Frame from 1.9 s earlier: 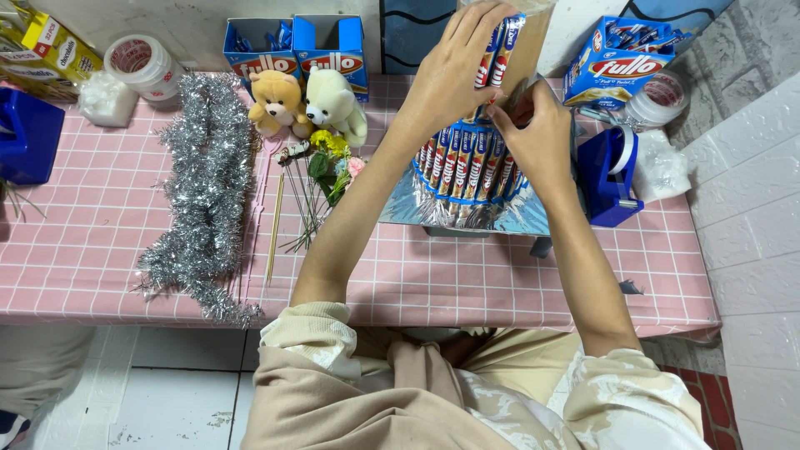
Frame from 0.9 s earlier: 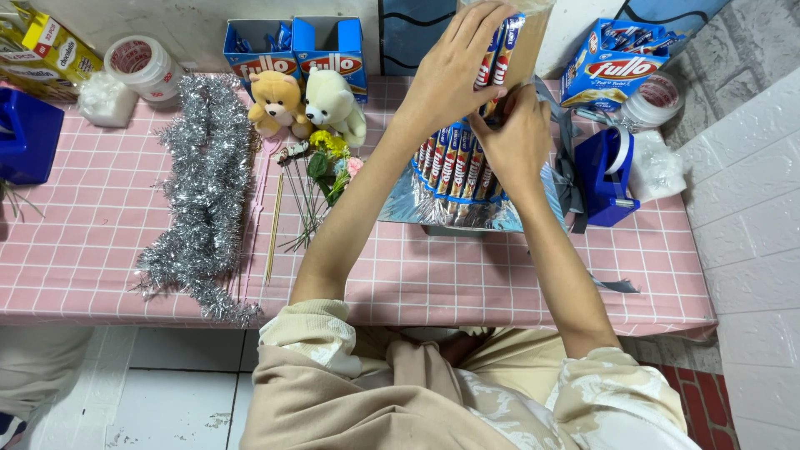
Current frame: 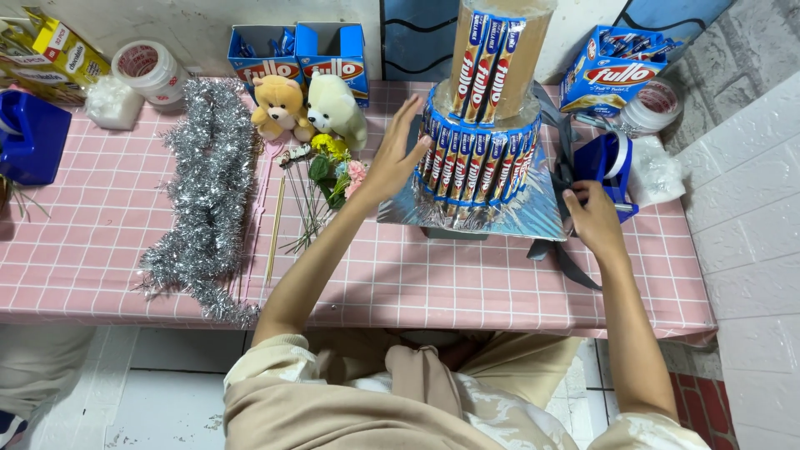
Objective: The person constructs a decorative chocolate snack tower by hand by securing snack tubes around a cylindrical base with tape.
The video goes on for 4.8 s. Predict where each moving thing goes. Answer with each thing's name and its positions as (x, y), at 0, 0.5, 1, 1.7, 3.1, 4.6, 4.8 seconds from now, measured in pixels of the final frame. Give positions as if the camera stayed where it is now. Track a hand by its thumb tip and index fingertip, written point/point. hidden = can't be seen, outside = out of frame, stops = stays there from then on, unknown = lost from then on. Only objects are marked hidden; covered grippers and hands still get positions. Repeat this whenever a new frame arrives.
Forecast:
Fullo wafer stick packet: hidden hidden hidden hidden (286, 42) (492, 80) (486, 83)
left hand: (429, 138)/(424, 101) (433, 142)/(419, 109) (429, 118)/(426, 86) (412, 121)/(422, 91) (294, 33)/(286, 35) (497, 35)/(504, 29) (499, 42)/(505, 34)
right hand: (564, 192)/(574, 186) (553, 173)/(551, 160) (531, 208)/(528, 193) (517, 215)/(515, 203) (473, 240)/(471, 241) (473, 228)/(470, 232) (474, 229)/(470, 233)

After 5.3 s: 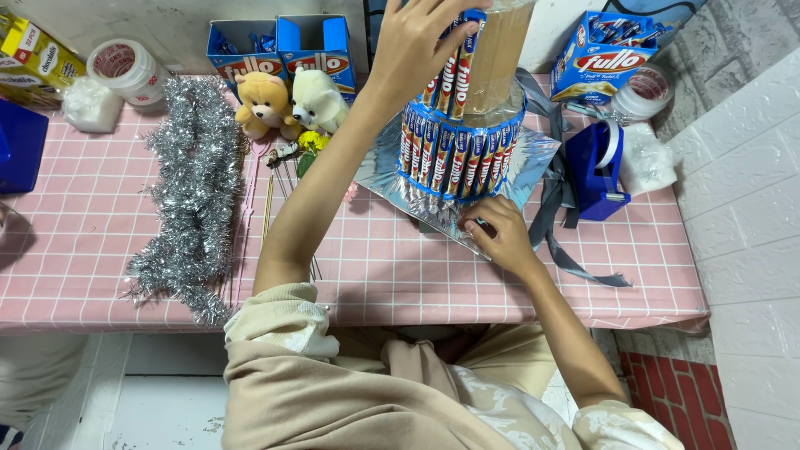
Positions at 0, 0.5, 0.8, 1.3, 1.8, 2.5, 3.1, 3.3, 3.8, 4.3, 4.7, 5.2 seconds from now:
piece of clear tape: hidden hidden hidden hidden hidden hidden hidden (617, 196) (632, 214) (577, 81) (475, 20) (470, 26)
left hand: (474, 26)/(478, 3) (473, 28)/(470, 12) (473, 39)/(473, 13) (468, 80)/(467, 10) (477, 86)/(476, 20) (480, 85)/(473, 14) (476, 85)/(469, 15) (476, 84)/(469, 15) (476, 88)/(471, 17) (478, 70)/(472, 17) (472, 70)/(467, 16) (471, 71)/(467, 17)
right hand: (467, 222)/(466, 225) (521, 194)/(531, 180) (521, 190)/(542, 170) (527, 187)/(547, 165) (528, 190)/(540, 165) (616, 187)/(615, 177) (616, 180)/(615, 192) (619, 196)/(615, 201) (625, 212)/(624, 216) (569, 91)/(572, 96) (477, 16)/(475, 19) (475, 17)/(474, 19)

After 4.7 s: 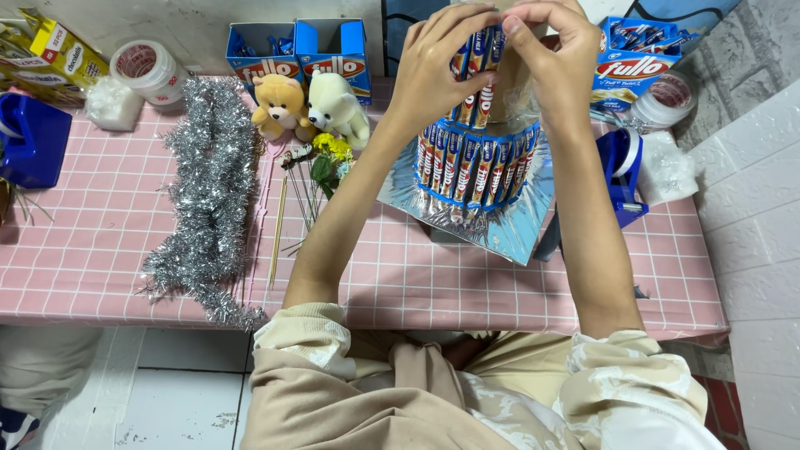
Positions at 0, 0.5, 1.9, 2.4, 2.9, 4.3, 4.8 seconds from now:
piece of clear tape: hidden hidden (638, 199) (636, 208) (661, 232) (500, 110) (497, 116)
left hand: (497, 71)/(495, 17) (496, 72)/(495, 18) (508, 92)/(504, 20) (506, 91)/(500, 19) (503, 103)/(499, 20) stops
right hand: (507, 17)/(505, 20) (505, 18)/(504, 20) (649, 198)/(639, 200) (636, 206)/(635, 211) (651, 220)/(651, 220) (494, 125)/(508, 89) (497, 115)/(520, 114)

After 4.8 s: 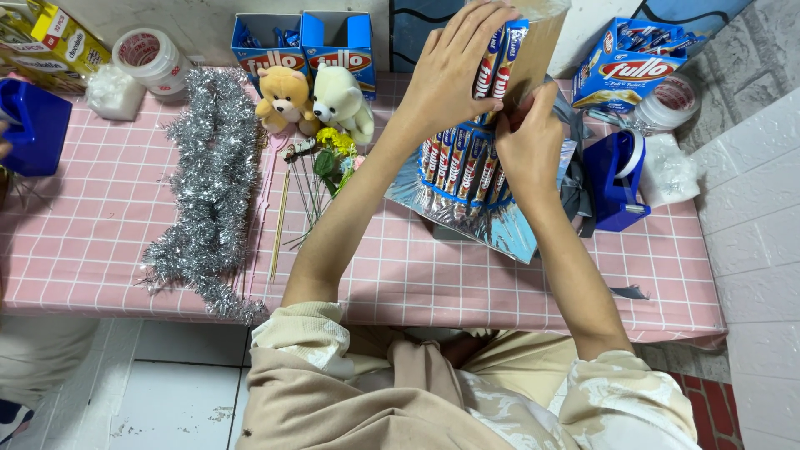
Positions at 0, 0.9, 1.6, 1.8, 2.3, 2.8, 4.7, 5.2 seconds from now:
tiered snack tower on silver board: (480, 132) (494, 131) (496, 125) (499, 122) (498, 122) (487, 124) stops
Fullo wafer stick packet: (504, 72) (482, 55) stops
left hand: (510, 99)/(510, 17) (480, 101)/(448, 43) (468, 80)/(450, 26) (469, 70)/(464, 17) (470, 76)/(466, 23) (446, 84)/(437, 34) unknown
right hand: (503, 111)/(527, 109) (573, 212)/(569, 184) (535, 214)/(527, 208) (523, 215)/(516, 210) (517, 215)/(510, 211) (523, 228)/(504, 212) (485, 217)/(477, 211) (485, 215)/(478, 206)

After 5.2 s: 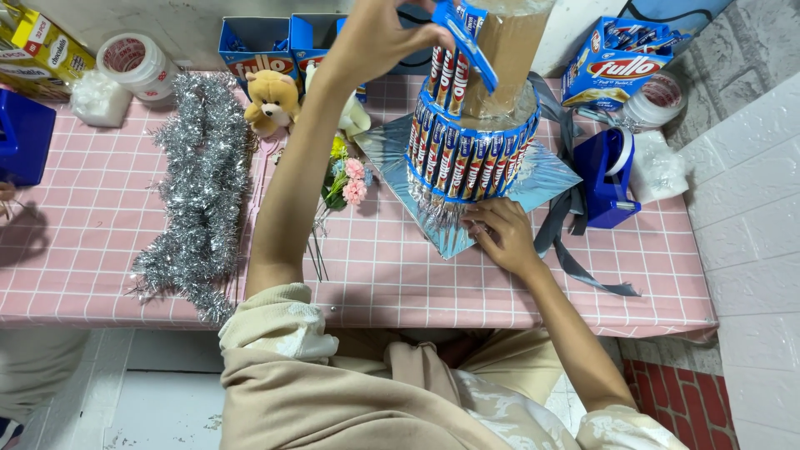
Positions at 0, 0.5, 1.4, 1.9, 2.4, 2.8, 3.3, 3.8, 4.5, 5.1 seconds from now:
Fullo wafer stick packet: (466, 46) (479, 72) (476, 71) stops
left hand: (466, 52)/(447, 22) (517, 49)/(500, 22) (494, 66)/(483, 12) (488, 93)/(486, 34) (488, 93)/(483, 26) (488, 95)/(478, 20) (489, 90)/(478, 16) (487, 88)/(475, 14) (487, 88)/(468, 11) (490, 85)/(474, 14)
right hand: (474, 226)/(466, 216) (473, 226)/(466, 217) (474, 227)/(463, 219) (475, 227)/(465, 218) (475, 226)/(465, 218) (476, 226)/(466, 217) (475, 225)/(465, 216) (476, 227)/(466, 218) (526, 201)/(517, 198) (624, 192)/(620, 197)

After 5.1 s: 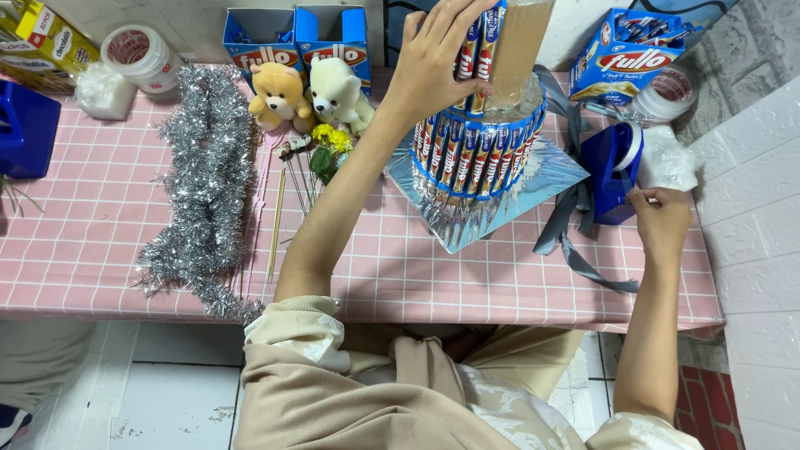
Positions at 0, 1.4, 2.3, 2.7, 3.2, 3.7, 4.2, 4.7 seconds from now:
piece of clear tape: (634, 188) (588, 142) (505, 3) (496, 4) (495, 8) (506, 13) hidden hidden
left hand: (499, 80)/(484, 7) (491, 63)/(487, 7) (491, 62)/(484, 1) (491, 63)/(483, 3) (488, 66)/(479, 7) (490, 69)/(487, 11) (487, 63)/(482, 15) (496, 61)/(486, 18)
right hand: (632, 189)/(628, 194) (585, 149)/(596, 120) outside outside outside outside (652, 170)/(650, 163) (629, 200)/(627, 199)

